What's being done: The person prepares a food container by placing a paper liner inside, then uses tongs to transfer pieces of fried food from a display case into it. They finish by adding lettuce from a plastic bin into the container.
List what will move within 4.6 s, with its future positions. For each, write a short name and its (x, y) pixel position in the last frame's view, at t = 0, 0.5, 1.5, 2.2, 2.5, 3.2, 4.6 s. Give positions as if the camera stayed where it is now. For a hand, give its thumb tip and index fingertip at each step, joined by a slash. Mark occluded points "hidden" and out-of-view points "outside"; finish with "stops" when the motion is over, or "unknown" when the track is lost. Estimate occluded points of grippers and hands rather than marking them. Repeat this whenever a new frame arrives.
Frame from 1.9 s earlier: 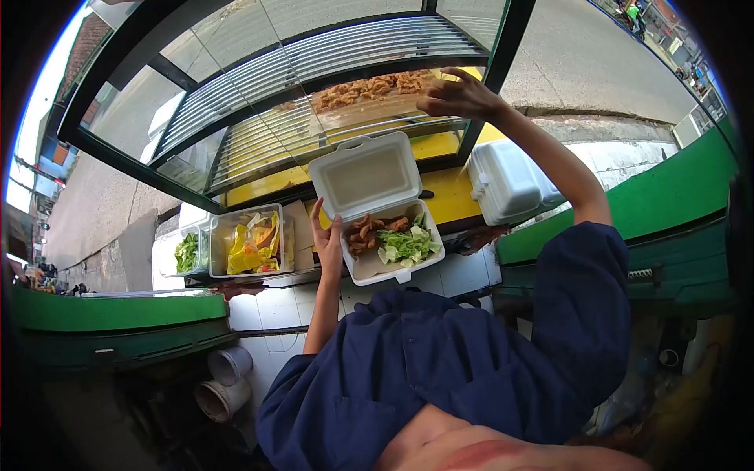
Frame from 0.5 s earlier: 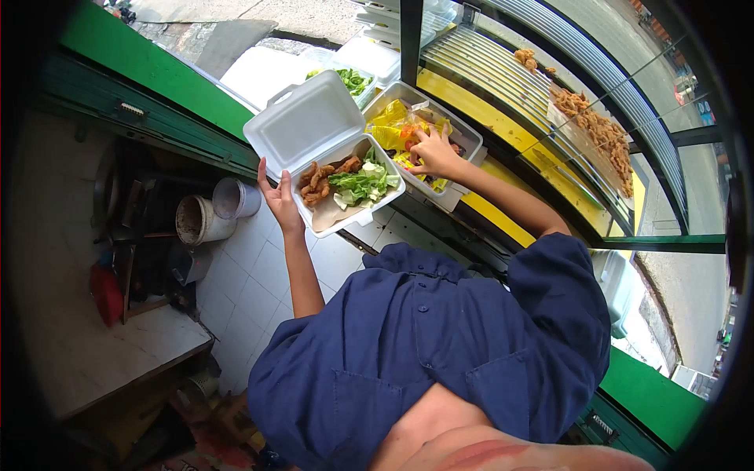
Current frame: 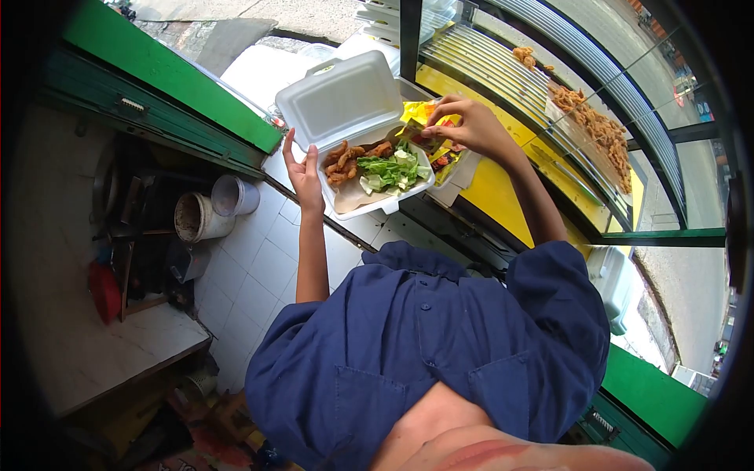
white foam clamshell box: (357, 139) (481, 212) (538, 232) (535, 228) (534, 228) (535, 227) (580, 271)
yellow sauce packet: (417, 115) (446, 242) hidden hidden hidden hidden hidden
left hand: (314, 148)/(295, 130) (427, 182)/(415, 153) (507, 214)/(498, 183) (509, 222)/(496, 186) (508, 222)/(495, 186) (507, 220)/(493, 184) (536, 278)/(551, 242)
right hand: (427, 135)/(430, 129) (499, 132)/(500, 109) (513, 260)/(516, 253) (513, 248)/(519, 249) (511, 249)/(514, 250) (519, 243)/(520, 242) (574, 268)/(585, 249)

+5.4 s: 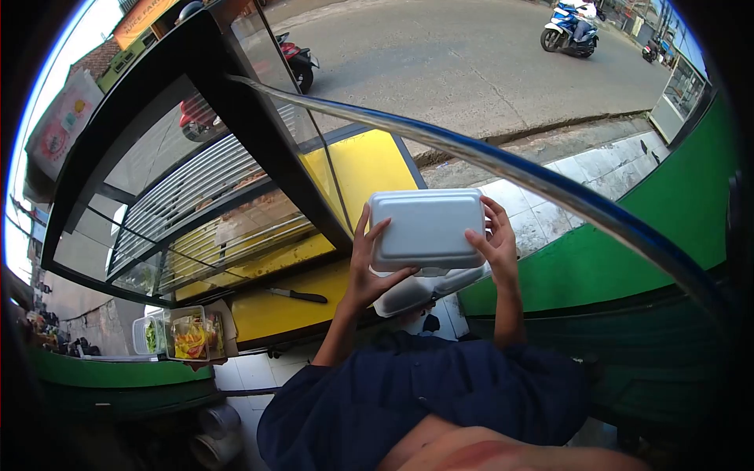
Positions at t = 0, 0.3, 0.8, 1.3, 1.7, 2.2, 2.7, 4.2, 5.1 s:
white foam clamshell box: (426, 228) (406, 179) (384, 153) (372, 155) (367, 145) (364, 139) stops
white foam clamshell box: (422, 290) (422, 290) (422, 290) (422, 290) (422, 290) (422, 290) (413, 260) (422, 260) (258, 350)
left hand: (413, 271)/(388, 221) (401, 212)/(359, 171) (389, 172)/(346, 147) (376, 172)/(341, 148) (381, 165)/(345, 152) (380, 152)/(341, 136) (363, 279)/(350, 256) (385, 334)/(349, 288) (236, 380)/(215, 373)
right hand: (466, 231)/(482, 197) (441, 169)/(446, 143) (403, 141)/(403, 126) (390, 156)/(394, 135) (385, 153)/(383, 131) (380, 154)/(385, 128) (411, 250)/(401, 228) (384, 311)/(373, 315) (261, 332)/(258, 316)

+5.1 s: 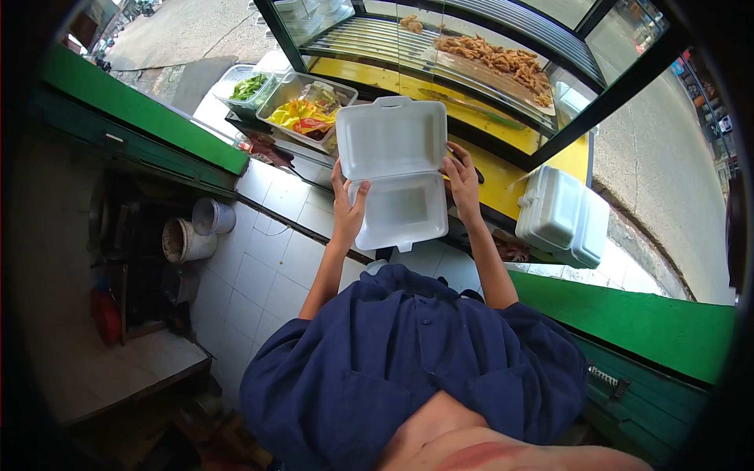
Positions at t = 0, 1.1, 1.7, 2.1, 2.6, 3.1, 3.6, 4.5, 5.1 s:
white foam clamshell box: (396, 173) (294, 139) (311, 134) (320, 129) (322, 128) (323, 126) (403, 148) (439, 145) (439, 144)
brown paper liner: hidden (362, 123) (364, 117) (369, 110) (372, 110) (405, 110) (498, 139) (429, 170) (429, 171)
left hand: (367, 182)/(339, 159) (267, 152)/(247, 145) (282, 144)/(265, 135) (291, 139)/(274, 129) (294, 138)/(276, 128) (296, 141)/(288, 132) (376, 149)/(380, 144) (403, 129)/(418, 133) (406, 126)/(420, 132)
right hand: (446, 159)/(447, 145) (367, 118)/(374, 116) (367, 115)/(374, 115) (367, 111)/(372, 112) (379, 102)/(380, 102) (429, 129)/(428, 119) (518, 171)/(528, 156) (456, 186)/(460, 169) (455, 186)/(459, 169)

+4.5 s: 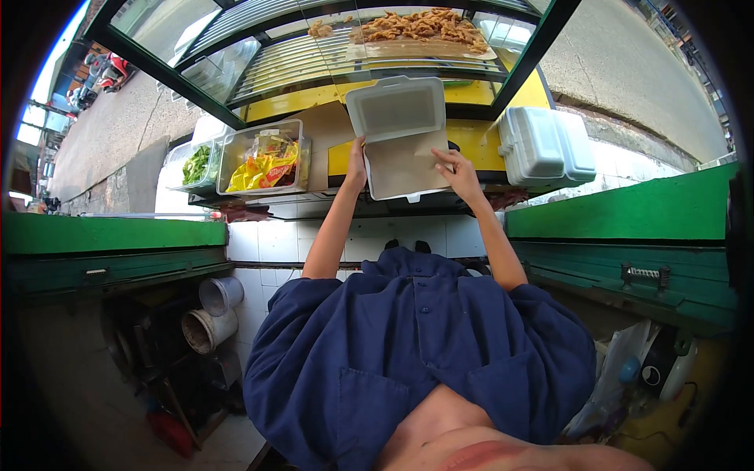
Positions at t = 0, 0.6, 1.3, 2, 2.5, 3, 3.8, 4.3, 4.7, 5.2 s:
white foam clamshell box: (401, 134) (401, 134) (402, 135) (404, 133) (404, 133) (404, 133) (400, 138) (398, 145) (389, 147) (378, 146)
brown paper liner: (405, 165) (406, 166) (409, 162) (407, 160) (406, 159) (408, 161) (406, 163) (403, 172) (396, 173) (386, 174)
sliding glass door panel: (426, 41) (426, 41) (426, 41) (426, 41) (426, 41) (426, 41) (426, 41) (414, 21) (359, 19) (301, 33)
left hand: (361, 136)/(377, 133) (363, 132)/(379, 131) (418, 179)/(414, 155) (410, 173)/(406, 151) (392, 174)/(387, 150) (380, 175)/(370, 152) (379, 143)/(355, 113) (375, 154)/(340, 124) (367, 157)/(330, 128) (358, 156)/(322, 126)
right hand: (437, 167)/(433, 149) (437, 168)/(433, 150) (436, 167)/(429, 150) (418, 168)/(412, 150) (397, 172)/(395, 153) (382, 179)/(387, 153) (479, 71)/(490, 59) (491, 41)/(486, 36) (422, 37)/(419, 30) (350, 46)/(349, 32)

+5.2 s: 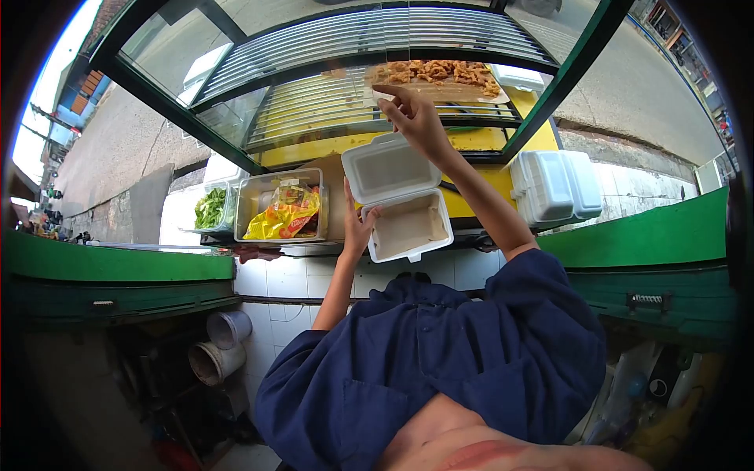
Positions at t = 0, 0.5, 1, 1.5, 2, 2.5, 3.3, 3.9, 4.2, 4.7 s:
white foam clamshell box: (398, 197) (388, 198) (384, 201) (392, 199) (401, 202) (396, 202) (391, 201) stops
metal tongs with green grips: hidden (449, 134) (441, 129) (475, 173) (477, 170) (501, 157) (407, 87) (376, 73) (381, 75) (412, 69)
left hand: (380, 209)/(343, 178) (372, 214)/(333, 189) (366, 219)/(327, 197) (374, 215)/(336, 191) (384, 219)/(346, 192) (378, 217)/(339, 193) stops
right hand: (380, 104)/(376, 87) (390, 142)/(382, 122) (448, 139)/(457, 129) (468, 194)/(477, 189) (474, 189)/(491, 164) (511, 179)/(518, 149) (399, 90)/(397, 60) (365, 73)/(369, 66) (376, 66)/(368, 54) (414, 68)/(417, 61)

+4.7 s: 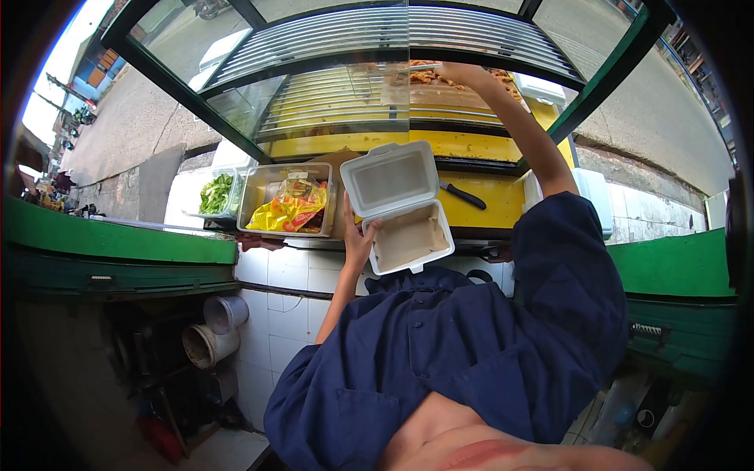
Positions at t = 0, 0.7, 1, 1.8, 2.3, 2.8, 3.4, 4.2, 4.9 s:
white foam clamshell box: (398, 207) (402, 212) (402, 215) (424, 218) (443, 204) stops
brown paper liner: (406, 238) (411, 242) (412, 246) (430, 249) (444, 234) (450, 235) stops
metal tongs with green grips: (434, 71) (464, 86) (463, 87) (490, 108) (533, 184) (503, 229) (501, 228) (494, 99) (495, 95)
bunch of fried food pieces: hidden hidden (424, 72) (442, 83) (457, 166) (431, 230) (422, 223) stops
left hand: (381, 222)/(344, 194) (382, 223)/(348, 194) (383, 228)/(348, 199) (403, 227)/(371, 194) (422, 211)/(397, 174) (423, 201)/(405, 168) stops
right hand: (435, 70)/(439, 63) (475, 92)/(464, 67) (469, 94)/(465, 71) (499, 120)/(491, 98) (546, 196)/(538, 175) (521, 237)/(503, 215) (523, 236)/(508, 208) (495, 97)/(492, 85) (505, 100)/(495, 78)

